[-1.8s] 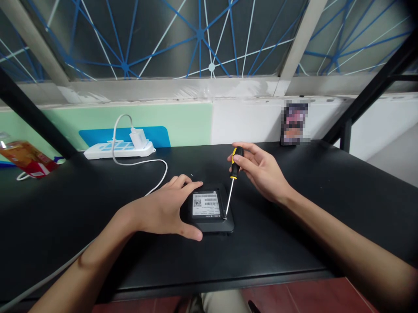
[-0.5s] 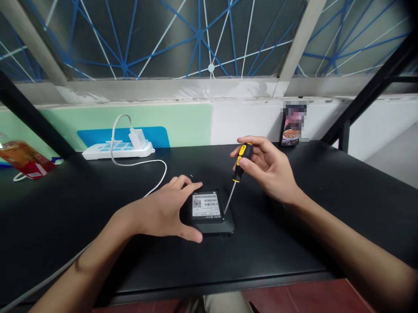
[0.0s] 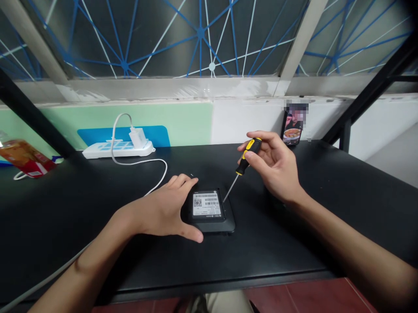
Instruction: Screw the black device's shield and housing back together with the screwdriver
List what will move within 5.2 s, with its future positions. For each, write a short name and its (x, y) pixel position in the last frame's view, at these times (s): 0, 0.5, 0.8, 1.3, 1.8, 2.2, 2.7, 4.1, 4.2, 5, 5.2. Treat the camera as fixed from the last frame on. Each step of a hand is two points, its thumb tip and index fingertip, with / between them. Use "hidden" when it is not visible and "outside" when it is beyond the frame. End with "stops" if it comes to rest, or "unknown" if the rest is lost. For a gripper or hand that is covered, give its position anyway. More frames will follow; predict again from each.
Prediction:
black and yellow screwdriver: (241, 170) (227, 159) (216, 166) (222, 162) (231, 165) (222, 174) (218, 178) (220, 180) (224, 177) (243, 169) (244, 166)
tiny metal screw: (192, 175) (192, 175) (192, 175) (194, 171) (203, 191) (195, 204) (190, 209) (193, 210) hidden hidden hidden
left hand: (202, 239)/(200, 182) (205, 242)/(195, 194) (204, 243)/(194, 196) (205, 243)/(194, 195) (206, 238)/(200, 190) (207, 238)/(200, 191) (207, 239)/(200, 194) (207, 239)/(201, 189) (207, 239)/(202, 190) (211, 238)/(210, 183) (214, 238)/(212, 183)
right hand: (245, 153)/(249, 137) (230, 160)/(243, 151) (218, 170)/(230, 162) (226, 160)/(240, 152) (243, 148)/(246, 141) (232, 157)/(236, 147) (231, 160)/(232, 150) (232, 167)/(230, 149) (234, 165)/(233, 147) (242, 147)/(242, 138) (246, 145)/(248, 136)

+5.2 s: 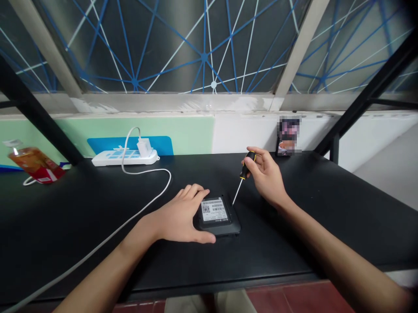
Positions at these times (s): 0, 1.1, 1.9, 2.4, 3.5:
right hand: (244, 158)/(246, 150) (253, 155)/(258, 149) (252, 159)/(257, 149) (255, 159)/(255, 144) (247, 163)/(254, 147)

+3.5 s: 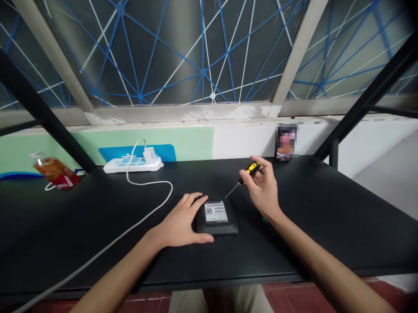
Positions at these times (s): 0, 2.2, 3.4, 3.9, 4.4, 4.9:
black and yellow screwdriver: (242, 181) hidden (238, 189) stops
left hand: (213, 241)/(209, 197) (212, 241)/(209, 197) (209, 232)/(205, 194) stops

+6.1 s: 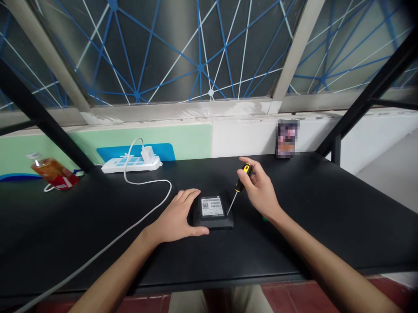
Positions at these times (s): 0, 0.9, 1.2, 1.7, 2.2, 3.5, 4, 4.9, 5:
black and yellow screwdriver: (238, 189) (237, 188) (237, 189) (242, 185) (241, 187) (240, 182) (216, 189) stops
right hand: (239, 171)/(239, 160) (246, 169)/(240, 157) (237, 172)/(239, 158) (244, 170)/(248, 155) (242, 169)/(245, 157) (243, 170)/(250, 155) (217, 179)/(221, 163) (224, 179)/(226, 162) (222, 179)/(225, 165)

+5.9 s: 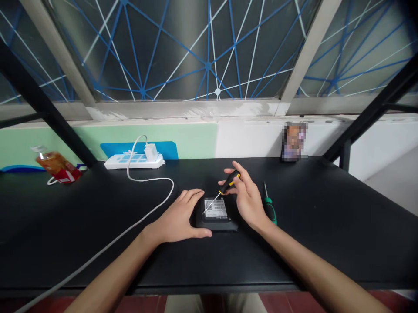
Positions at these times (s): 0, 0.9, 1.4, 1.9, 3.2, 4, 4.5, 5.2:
black and yellow screwdriver: (222, 190) (221, 190) (221, 190) (222, 191) (242, 177) stops
right hand: (235, 175)/(231, 161) (230, 175)/(230, 161) (235, 178)/(232, 160) (227, 177)/(229, 164) (246, 164)/(254, 154) (250, 161)/(251, 154) (252, 161)/(252, 154) (247, 164)/(252, 153)

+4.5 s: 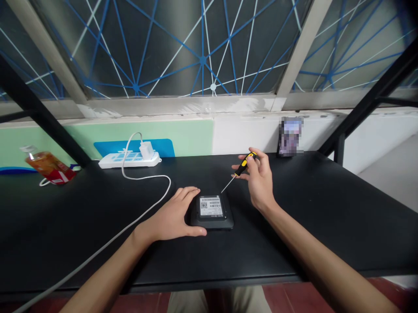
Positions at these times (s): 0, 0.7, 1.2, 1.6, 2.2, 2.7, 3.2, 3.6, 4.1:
black and yellow screwdriver: (237, 173) (237, 172) (238, 172) (238, 172) (238, 172) (241, 171) (234, 183) stops
right hand: (248, 157)/(248, 150) (243, 160)/(248, 149) (247, 161)/(250, 151) (242, 160)/(250, 151) (240, 161)/(248, 150) (249, 159)/(254, 148) (237, 166)/(239, 154) (235, 167)/(238, 155) (243, 164)/(240, 158)

